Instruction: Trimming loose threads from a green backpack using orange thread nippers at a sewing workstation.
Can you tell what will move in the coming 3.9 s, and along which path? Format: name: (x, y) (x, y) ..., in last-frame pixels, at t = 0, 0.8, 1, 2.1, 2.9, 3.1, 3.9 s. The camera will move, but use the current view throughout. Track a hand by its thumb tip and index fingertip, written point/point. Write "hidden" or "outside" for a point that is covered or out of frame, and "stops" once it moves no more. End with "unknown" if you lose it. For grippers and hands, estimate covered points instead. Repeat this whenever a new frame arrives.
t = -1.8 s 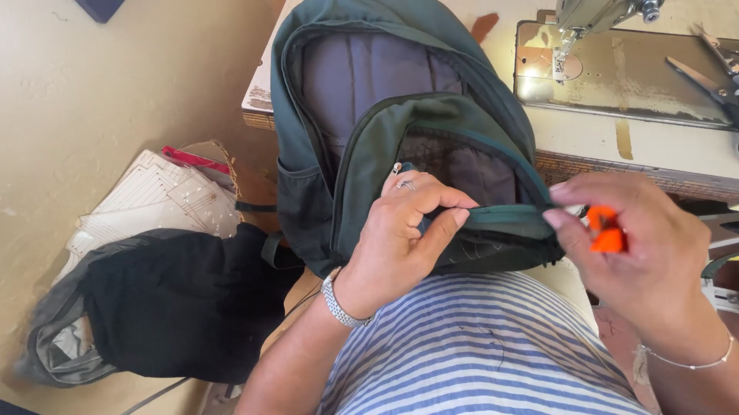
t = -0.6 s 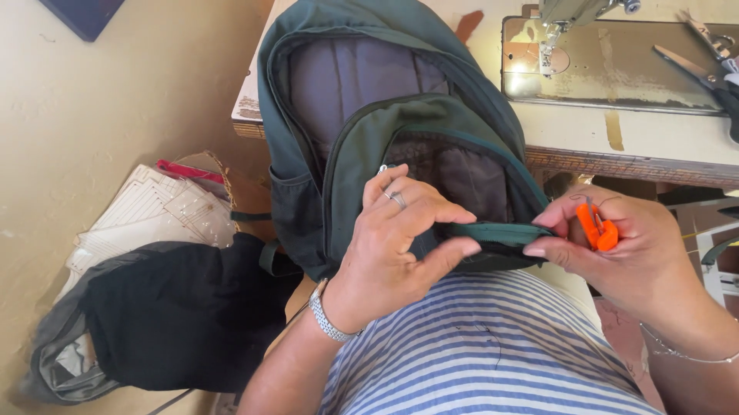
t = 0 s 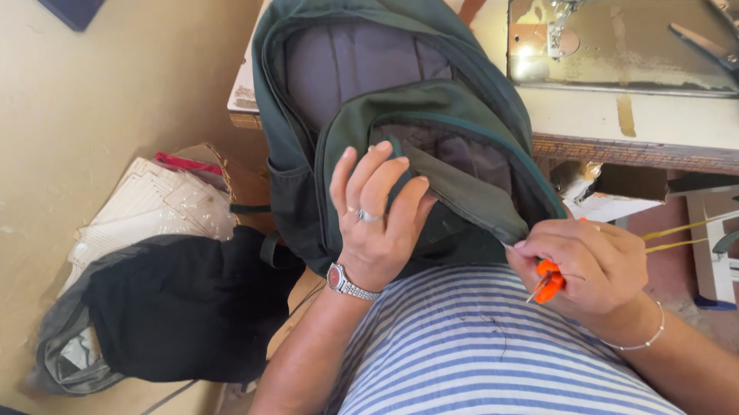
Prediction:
green backpack: (395, 131) (394, 150) (395, 151) (383, 154) stops
orange thread nippers: (548, 280) (559, 315) (555, 251) (520, 222) (524, 224) (523, 226) (518, 220)
left hand: (436, 196)/(423, 183) (435, 219)/(435, 229) (437, 222)/(437, 227) (457, 242)/(444, 227) (457, 241)/(444, 228) (455, 241)/(443, 231) (452, 241)/(435, 232)
right hand: (511, 232)/(528, 245) (493, 302)/(520, 272) (506, 246)/(531, 224) (483, 244)/(486, 202) (484, 237)/(484, 202) (481, 244)/(481, 207) (480, 246)/(484, 204)

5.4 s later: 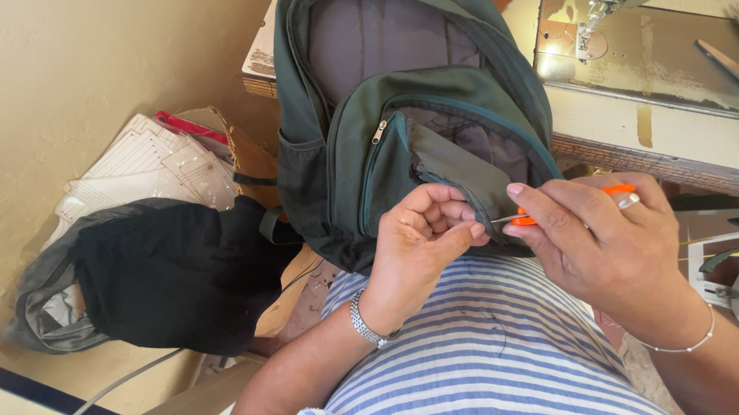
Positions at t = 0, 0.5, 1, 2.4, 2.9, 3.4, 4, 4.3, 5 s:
orange thread nippers: (552, 210) (554, 211) (555, 213) (537, 213) (535, 217) (554, 209) (545, 207) (546, 207) (536, 208)
left hand: (481, 228)/(466, 203) (480, 227)/(468, 211) (483, 225)/(471, 208) (484, 228)/(470, 214) (484, 226)/(475, 221) stops
right hand: (507, 224)/(516, 187) (511, 227)/(523, 190) (511, 222)/(517, 192) (507, 238)/(510, 193) (508, 242)/(509, 195) (512, 228)/(527, 184) (503, 217)/(510, 183) (508, 211)/(510, 182) (502, 224)/(504, 187)

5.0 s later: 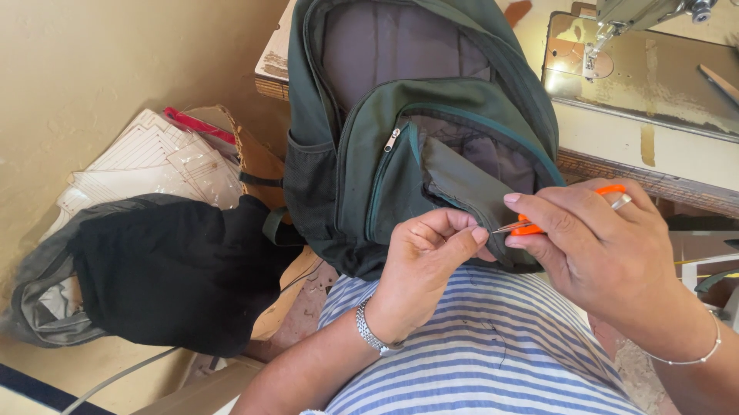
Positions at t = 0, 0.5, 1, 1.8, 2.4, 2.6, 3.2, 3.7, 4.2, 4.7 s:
orange thread nippers: (545, 219) (532, 221) (542, 265) (549, 127) (519, 249) (519, 253) (535, 144) (539, 221) (521, 270) (516, 263)
left hand: (483, 231)/(482, 234) (490, 233)/(485, 238) (483, 240)/(485, 242) (463, 235)/(458, 244) (462, 235)/(460, 241) (463, 237)/(459, 242) (461, 235)/(455, 243) (452, 226)/(456, 233) (471, 242)/(466, 230) (467, 238)/(466, 230)
right hand: (511, 233)/(515, 197) (514, 238)/(502, 206) (488, 246)/(505, 243) (491, 104)/(513, 107) (480, 239)/(482, 224) (497, 233)/(494, 234) (477, 134)/(506, 121) (495, 220)/(506, 198) (475, 243)/(492, 230) (486, 231)/(491, 235)

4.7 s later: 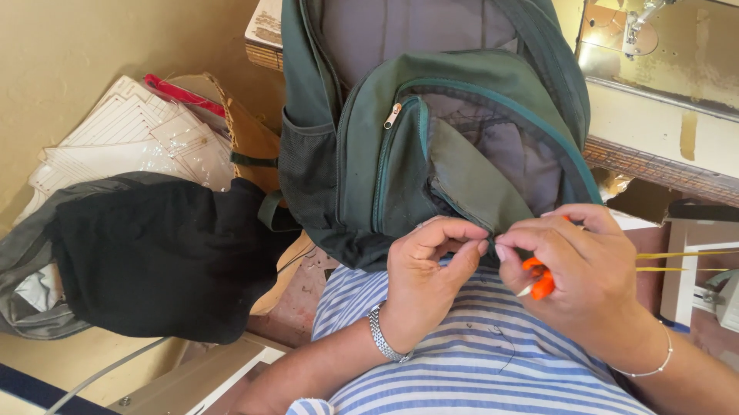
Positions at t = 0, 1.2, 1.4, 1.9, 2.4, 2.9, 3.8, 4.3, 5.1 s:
orange thread nippers: (538, 277) (546, 257) (531, 283) (536, 282) (543, 265) (526, 211) (537, 206) (531, 213) (527, 261)
left hand: (483, 243)/(483, 235) (475, 246)/(464, 258) (476, 245)/(470, 242) (467, 236)/(466, 247) (459, 234)/(457, 248) (464, 227)/(464, 236) (464, 229)/(468, 237) (465, 228)/(466, 238) (471, 234)/(477, 236)
right hand: (505, 238)/(511, 243) (524, 221)/(520, 228) (507, 239)/(508, 246) (505, 243)/(503, 244) (484, 293)/(515, 221) (489, 227)/(490, 191) (505, 228)/(518, 182) (496, 219)/(496, 202) (465, 258)/(512, 219)

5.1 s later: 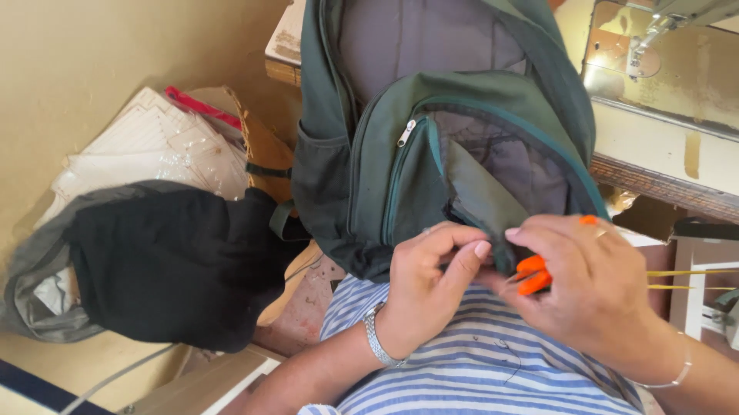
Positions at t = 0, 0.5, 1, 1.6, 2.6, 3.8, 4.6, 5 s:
green backpack: (443, 136) (467, 112) (474, 110) (494, 106) (500, 103) (503, 107) (480, 110) (472, 110)
orange thread nippers: (536, 272) (630, 222) (622, 222) (627, 236) (610, 226) (599, 256) (575, 258) (598, 282)
left hand: (481, 244)/(487, 246) (517, 201)/(530, 198) (553, 196)/(542, 200) (604, 222)/(595, 216) (562, 239)/(572, 252) (567, 204)/(591, 227) (525, 225)/(538, 226) (478, 221)/(455, 259)
right hand: (475, 269)/(521, 231) (570, 234)/(568, 209) (574, 225)/(560, 226) (574, 236)/(562, 234) (565, 268)/(581, 196) (586, 269)/(574, 240) (518, 250)/(541, 251) (530, 265)/(564, 249)

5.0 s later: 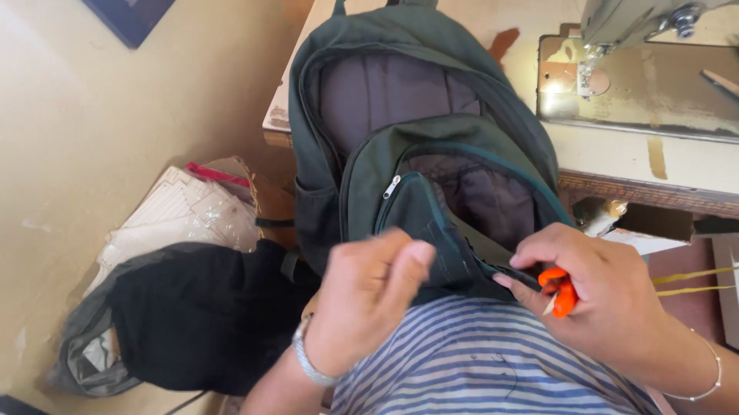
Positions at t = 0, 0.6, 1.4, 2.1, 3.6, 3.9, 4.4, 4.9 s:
green backpack: (425, 154) (415, 176) (411, 173) stops
orange thread nippers: (559, 290) (493, 332) (522, 193) (540, 244) (509, 325) (515, 243) (498, 253) (519, 280)
left hand: (424, 249)/(418, 283) (466, 259)/(444, 252) (460, 255)/(446, 243) (433, 259)/(456, 269) (452, 264)/(459, 265) (453, 265)/(454, 276) stops
right hand: (499, 282)/(523, 263) (454, 324)/(464, 293) (473, 194)/(488, 204) (487, 239)/(507, 248) (455, 295)/(477, 283) (497, 259)/(501, 222) (487, 266)/(486, 228) (458, 281)/(485, 266)

